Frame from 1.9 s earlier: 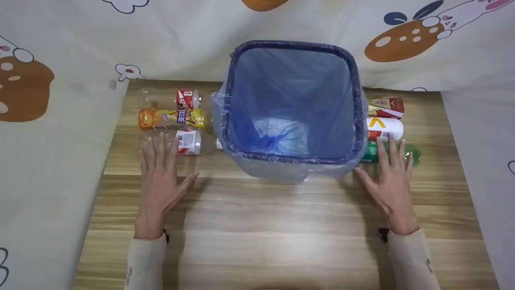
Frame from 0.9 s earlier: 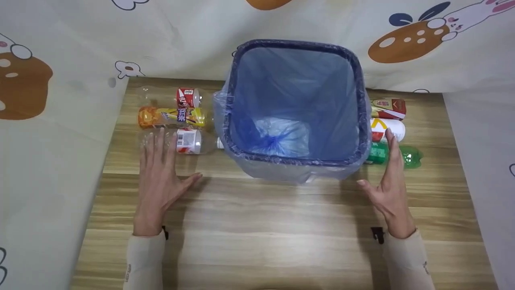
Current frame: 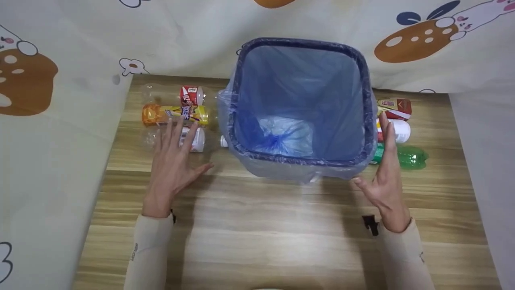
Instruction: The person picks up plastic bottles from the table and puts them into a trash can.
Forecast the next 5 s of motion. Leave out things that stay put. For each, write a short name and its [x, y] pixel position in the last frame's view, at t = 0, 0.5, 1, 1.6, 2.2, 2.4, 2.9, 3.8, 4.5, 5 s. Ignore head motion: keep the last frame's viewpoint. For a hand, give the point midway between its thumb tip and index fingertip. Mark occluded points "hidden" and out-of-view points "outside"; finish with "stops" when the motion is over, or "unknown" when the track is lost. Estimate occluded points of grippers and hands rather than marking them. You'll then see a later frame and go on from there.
clear water bottle with white cap: [186, 140] [186, 140] [184, 150] [183, 149] [185, 149] [185, 151] [183, 158] [157, 146] [152, 125] [148, 102]
left hand: [201, 148] [205, 147] [202, 149] [201, 147] [204, 147] [204, 148] [201, 153] [179, 142] [174, 121] [172, 96]
right hand: [370, 150] [365, 146] [360, 142] [375, 141] [353, 135] [351, 135] [347, 134] stops

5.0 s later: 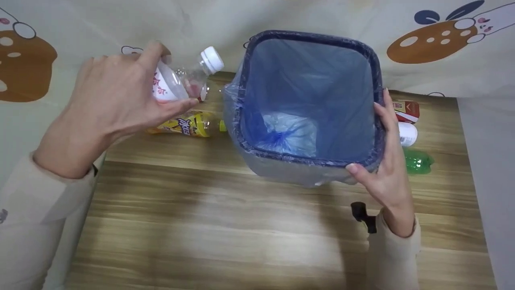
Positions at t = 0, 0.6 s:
clear water bottle with white cap: [149, 93] [175, 82]
left hand: [175, 87] [207, 70]

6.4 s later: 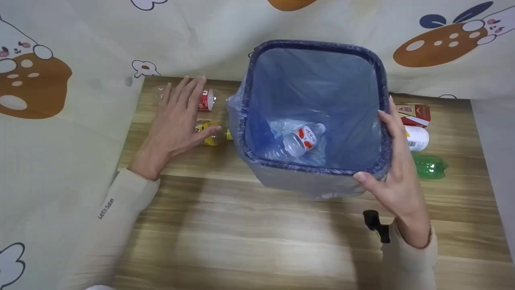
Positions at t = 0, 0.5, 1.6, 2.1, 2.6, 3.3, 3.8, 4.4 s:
yellow and orange iced tea bottle: [192, 132] [192, 132] [190, 134] [191, 139] [191, 138] [186, 125] [176, 114] [179, 91]
left hand: [210, 106] [205, 124] [208, 136] [209, 138] [209, 136] [195, 120] [186, 109] [188, 79]

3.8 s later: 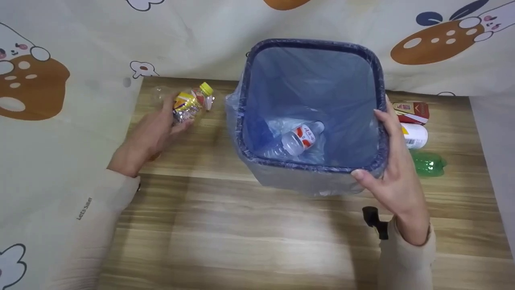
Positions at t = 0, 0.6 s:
yellow and orange iced tea bottle: [175, 114] [176, 91]
left hand: [184, 109] [185, 78]

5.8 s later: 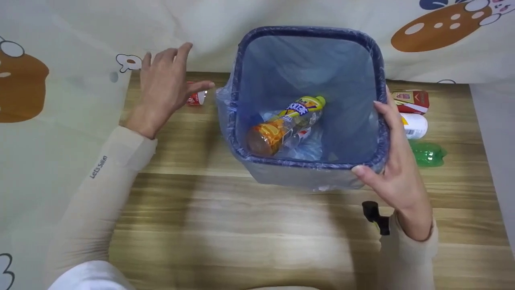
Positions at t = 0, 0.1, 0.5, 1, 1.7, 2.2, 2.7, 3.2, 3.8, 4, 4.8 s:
clear bottle with red label and yellow cap: [188, 94] [188, 94] [188, 94] [188, 94] [183, 93] [184, 100] [184, 108] [182, 98] [175, 85] [164, 54] hidden
left hand: [198, 66] [197, 70] [194, 76] [196, 92] [201, 98] [206, 102] [204, 106] [198, 92] [190, 73] [178, 44] unknown

